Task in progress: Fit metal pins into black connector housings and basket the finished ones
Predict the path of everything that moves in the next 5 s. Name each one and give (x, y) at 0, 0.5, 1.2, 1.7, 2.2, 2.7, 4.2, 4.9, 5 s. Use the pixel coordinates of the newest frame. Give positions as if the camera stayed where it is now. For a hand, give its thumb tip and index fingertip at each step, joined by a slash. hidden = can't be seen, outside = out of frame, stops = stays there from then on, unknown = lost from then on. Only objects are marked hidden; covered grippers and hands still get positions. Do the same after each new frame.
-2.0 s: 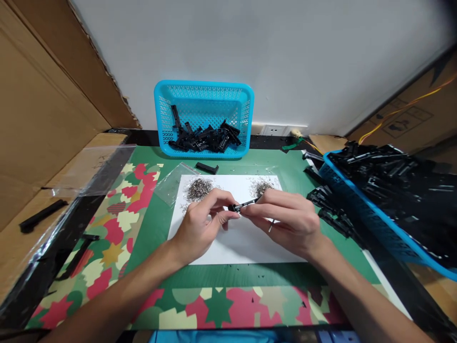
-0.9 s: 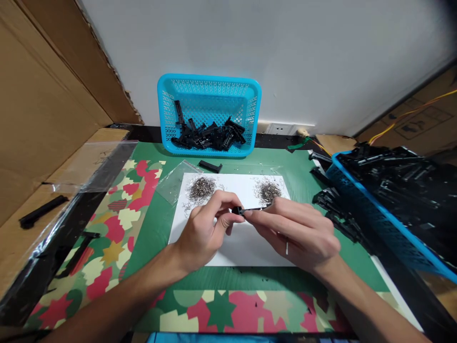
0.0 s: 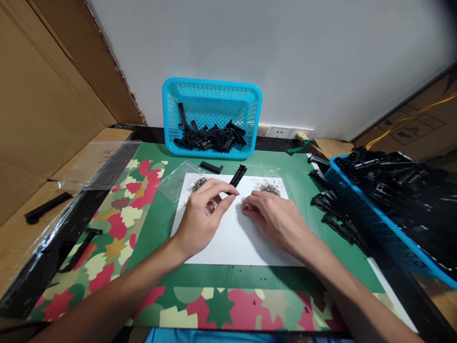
black connector housing: (236, 178) (245, 193) (248, 190) (244, 190) (247, 193) (250, 193) (242, 207) stops
thin metal rod tool: hidden hidden hidden (286, 236) (282, 241) (277, 234) (276, 233) hidden hidden
left hand: (234, 195)/(238, 197) (245, 207)/(248, 209) (244, 203)/(250, 211) (247, 210)/(234, 187) (251, 219)/(238, 187) (245, 206)/(239, 196) (237, 211)/(247, 205) (231, 209)/(239, 206) (232, 210)/(239, 206)
right hand: (250, 208)/(248, 213) (254, 195)/(255, 204) (251, 202)/(246, 205) (261, 208)/(256, 207) (255, 213)/(248, 212) (254, 211)/(244, 210) (257, 213)/(250, 216) (262, 200)/(242, 190) (259, 200)/(243, 190)

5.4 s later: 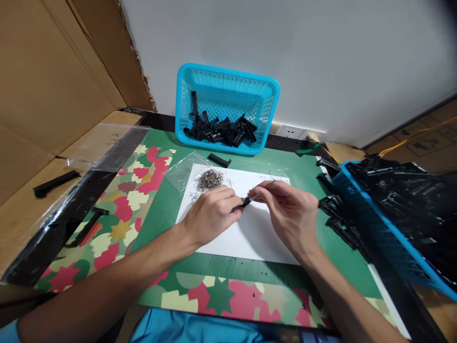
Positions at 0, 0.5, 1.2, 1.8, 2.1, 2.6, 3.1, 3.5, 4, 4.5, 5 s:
black connector housing: (245, 202) (244, 203) (248, 186) (254, 147) (348, 160) (326, 181) hidden hidden hidden hidden hidden
black connector housing: hidden hidden hidden hidden hidden hidden hidden hidden (256, 129) (254, 194) (239, 187)
thin metal rod tool: hidden hidden (301, 181) (337, 161) hidden hidden hidden hidden (286, 202) (284, 198) hidden
left hand: (241, 207)/(242, 210) (242, 207)/(241, 212) (238, 195)/(243, 189) (247, 148)/(241, 146) (339, 156)/(333, 151) (327, 181)/(332, 177) (246, 128)/(243, 120) (243, 119)/(237, 116) (258, 125)/(249, 125) (245, 183)/(245, 185) (243, 181)/(235, 192)
right hand: (258, 188)/(256, 195) (250, 193)/(250, 201) (289, 184)/(283, 185) (328, 177)/(317, 167) (271, 195)/(268, 199) (253, 211)/(250, 209) (297, 176)/(290, 180) (310, 175)/(301, 184) (283, 211)/(279, 213) (284, 205)/(286, 214) (271, 201)/(266, 195)

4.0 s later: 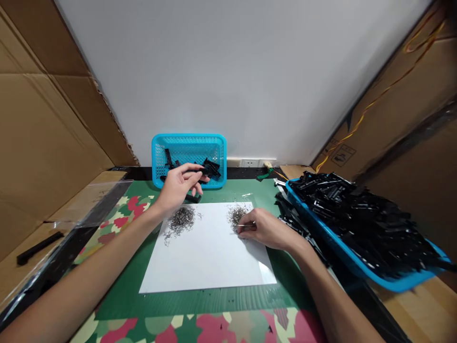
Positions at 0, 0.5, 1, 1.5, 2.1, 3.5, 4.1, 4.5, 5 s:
black connector housing: (206, 172) (211, 223) (198, 219) (210, 219) (212, 223) (210, 218) (210, 220) (210, 222) (215, 236)
thin metal rod tool: (244, 225) (237, 222) hidden hidden hidden (222, 243) (224, 247) (229, 235) (234, 225)
left hand: (204, 171)/(203, 170) (201, 215)/(204, 217) (200, 214)/(196, 224) (206, 223)/(211, 230) (210, 229)/(209, 238) (209, 228)/(212, 236) (208, 225)/(207, 240) (210, 227)/(211, 239) (217, 241)/(212, 247)
right hand: (243, 234)/(240, 237) (237, 228)/(241, 236) (222, 226)/(222, 222) (217, 230)/(217, 229) (217, 233)/(213, 230) (215, 231)/(213, 235) (216, 234)/(207, 232) (211, 234)/(213, 235) (226, 230)/(231, 239)

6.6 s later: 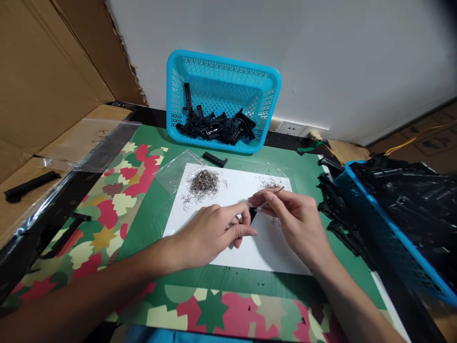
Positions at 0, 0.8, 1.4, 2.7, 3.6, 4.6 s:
black connector housing: (251, 214) (251, 215) (255, 209) (211, 163) (237, 193) (238, 183)
thin metal rod tool: (272, 196) (266, 201) hidden hidden (249, 222) (270, 209)
left hand: (255, 228)/(247, 231) (248, 224)/(244, 231) (244, 201)/(237, 219) (213, 168)/(211, 178) (249, 197)/(255, 193) (245, 198)/(246, 210)
right hand: (266, 193)/(257, 202) (261, 196)/(250, 203) (276, 205)/(259, 202) (240, 184)/(237, 187) (252, 200)/(246, 199) (252, 199)/(249, 199)

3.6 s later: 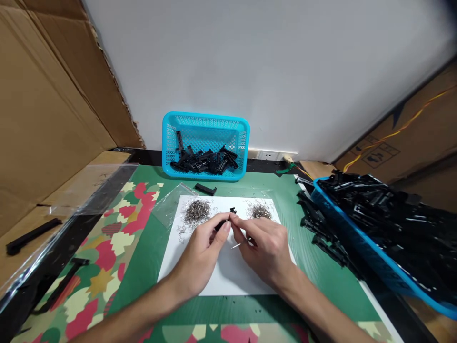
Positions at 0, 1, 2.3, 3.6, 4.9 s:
black connector housing: (225, 219) (224, 210) (229, 219) (232, 225) (241, 221)
thin metal rod tool: (238, 245) (252, 230) (247, 260) (249, 266) hidden
left hand: (234, 222)/(240, 217) (230, 223)/(234, 234) (222, 236)/(226, 211) (222, 248)/(231, 219) (229, 232)/(230, 215)
right hand: (238, 224)/(233, 223) (237, 223)/(235, 224) (237, 240)/(233, 248) (234, 245)/(230, 255) (247, 226)/(238, 227)

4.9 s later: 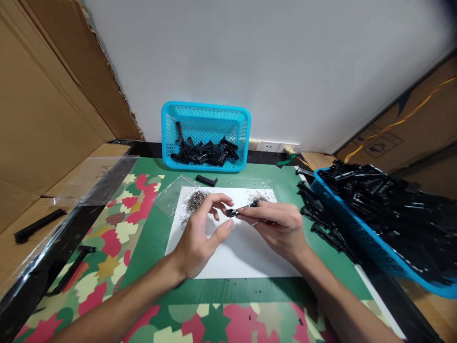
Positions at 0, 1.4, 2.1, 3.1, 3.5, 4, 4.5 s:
black connector housing: (242, 209) (229, 219) (228, 218) (328, 222) hidden hidden hidden
black connector housing: (206, 180) (206, 180) (206, 180) (206, 180) (206, 180) (219, 174) (220, 201)
left hand: (231, 219)/(232, 203) (223, 222)/(227, 225) (224, 222)/(229, 219) (231, 229)/(242, 232) (228, 231)/(240, 237) (222, 215)/(232, 215) (225, 207)/(234, 202)
right hand: (248, 213)/(240, 215) (233, 207)/(234, 214) (241, 205)/(238, 211) (336, 218)/(336, 220) (233, 178)/(232, 174) (221, 180)/(224, 180) (244, 211)/(244, 212)

